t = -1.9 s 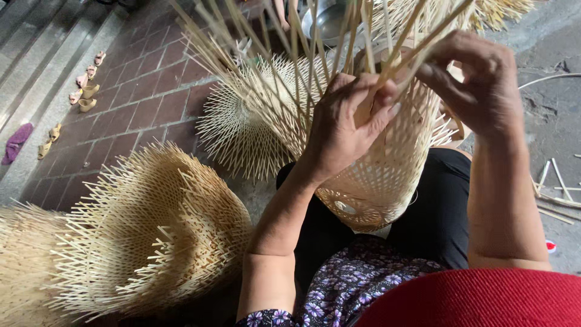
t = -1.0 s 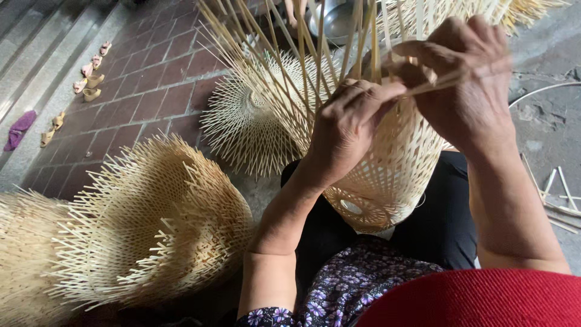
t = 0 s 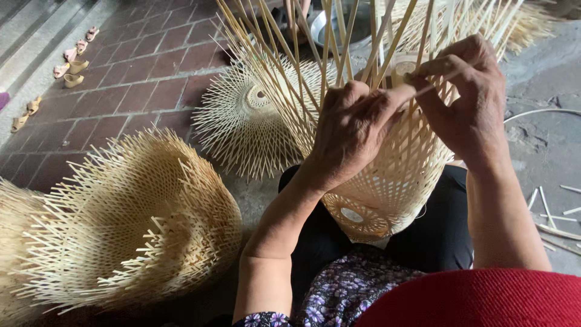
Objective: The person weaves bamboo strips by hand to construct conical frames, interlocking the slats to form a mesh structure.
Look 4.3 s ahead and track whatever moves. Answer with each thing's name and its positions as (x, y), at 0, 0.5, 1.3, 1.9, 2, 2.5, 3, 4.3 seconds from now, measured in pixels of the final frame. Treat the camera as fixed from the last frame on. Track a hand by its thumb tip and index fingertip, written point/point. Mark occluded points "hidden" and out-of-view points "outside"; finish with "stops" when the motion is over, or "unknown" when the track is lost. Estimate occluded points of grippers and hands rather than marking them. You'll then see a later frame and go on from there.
woven bamboo conical frame: (381, 141) (381, 139) (367, 130) (371, 133) (372, 133) (368, 135) (369, 134) (358, 133)
left hand: (401, 108)/(410, 88) (398, 108)/(402, 88) (364, 87)/(343, 41) (385, 105)/(376, 86) (386, 108)/(381, 87) (384, 101)/(368, 62) (385, 102)/(373, 83) (368, 95)/(364, 87)
right hand: (414, 82)/(423, 77) (400, 92)/(414, 79) (421, 79)/(423, 71) (404, 75)/(416, 73) (404, 74)/(416, 72) (414, 81)/(426, 62) (410, 76)/(409, 60) (402, 75)/(402, 57)

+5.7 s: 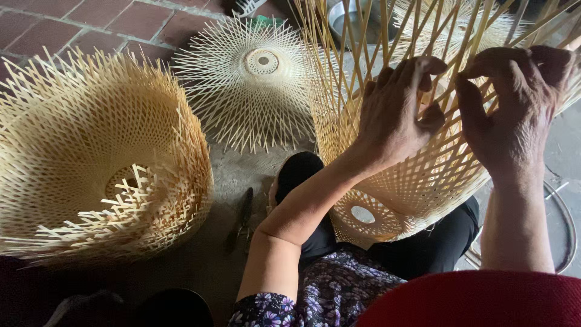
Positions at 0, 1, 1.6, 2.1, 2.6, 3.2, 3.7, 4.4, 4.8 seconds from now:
woven bamboo conical frame: (413, 132) (410, 140) (396, 138) (414, 142) (440, 132) (417, 123) (409, 127) (413, 129) (413, 130)
left hand: (437, 110)/(428, 63) (336, 90)/(325, 85) (350, 74)/(334, 72) (394, 59)/(378, 58) (419, 79)/(417, 59) (394, 131)/(401, 85) (394, 134)/(397, 93) (397, 142)/(410, 99) (408, 138)/(397, 111)
right hand: (476, 96)/(480, 85) (482, 161)/(536, 141) (372, 224)/(378, 196) (377, 220)/(380, 202) (462, 120)/(464, 116) (424, 133)/(429, 115) (437, 129)/(441, 118) (438, 114)/(439, 107) (436, 118)/(437, 106)

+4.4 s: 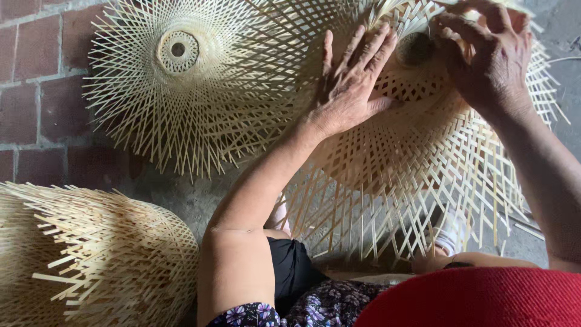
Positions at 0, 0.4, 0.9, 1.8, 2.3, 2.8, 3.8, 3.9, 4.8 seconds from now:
woven bamboo conical frame: (409, 82) (409, 81) (412, 82) (410, 89) (402, 92) (405, 85) (396, 79) (395, 76) (369, 84)
left hand: (390, 105)/(390, 34) (404, 102)/(376, 55) (390, 101)/(386, 65) (405, 86)/(397, 69) (394, 11)/outside (393, 104)/(376, 35) (376, 83)/(371, 9) (372, 82)/(372, 6) (353, 94)/(329, 15)
right hand: (444, 43)/(445, 27) (444, 43)/(441, 20) (446, 77)/(444, 72) (441, 36)/(433, 2) (439, 32)/(436, 1) outside (554, 49)/outside outside (498, 166)/(500, 162)

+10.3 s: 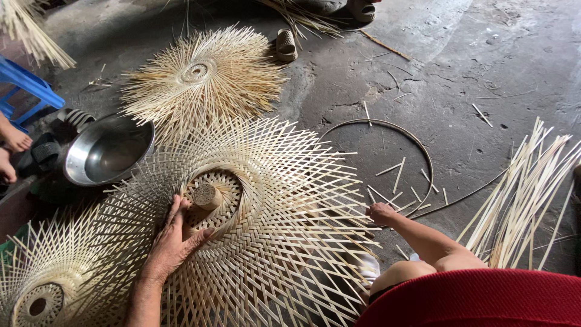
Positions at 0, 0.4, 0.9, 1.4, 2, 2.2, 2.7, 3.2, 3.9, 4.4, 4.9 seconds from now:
woven bamboo conical frame: (221, 213) (222, 212) (221, 212) (221, 212) (228, 213) (233, 213) (231, 210) (231, 208) (223, 213) (226, 213) (215, 226)
left hand: (206, 229)/(176, 194) (206, 230)/(177, 193) (205, 228)/(176, 193) (205, 229)/(175, 193) (212, 220)/(188, 189) (217, 221)/(187, 187) (217, 219)/(187, 184) (219, 218)/(187, 182) (207, 226)/(179, 193) (211, 229)/(181, 193) (200, 242)/(174, 206)
right hand: (369, 214)/(362, 214) (368, 216)/(363, 215) (363, 222)/(362, 215) (362, 221)/(361, 214) (366, 220)/(364, 213) (367, 224)/(367, 215) (365, 217)/(363, 210) (367, 219)/(363, 209) (381, 191)/(382, 189) (380, 225)/(381, 226) (349, 253)/(344, 244)

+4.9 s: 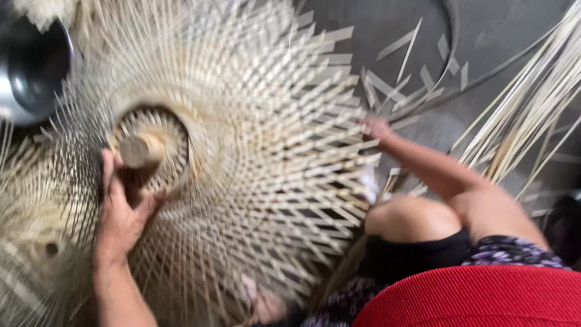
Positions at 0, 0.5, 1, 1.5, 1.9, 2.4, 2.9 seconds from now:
woven bamboo conical frame: (177, 159) (177, 135) (168, 131) (169, 130) stops
short thin bamboo strip: (385, 88) (385, 70) outside outside outside outside outside
left hand: (162, 192)/(111, 147) (161, 164)/(110, 121) (156, 158)/(101, 118) (158, 160)/(104, 118) (159, 158)/(111, 117) (161, 157)/(109, 117) (164, 150)/(107, 110)
right hand: (354, 129)/(347, 121) (382, 81)/(381, 78) outside outside/(352, 6) outside/(351, 9) (349, 5)/(346, 13) outside/(340, 9)

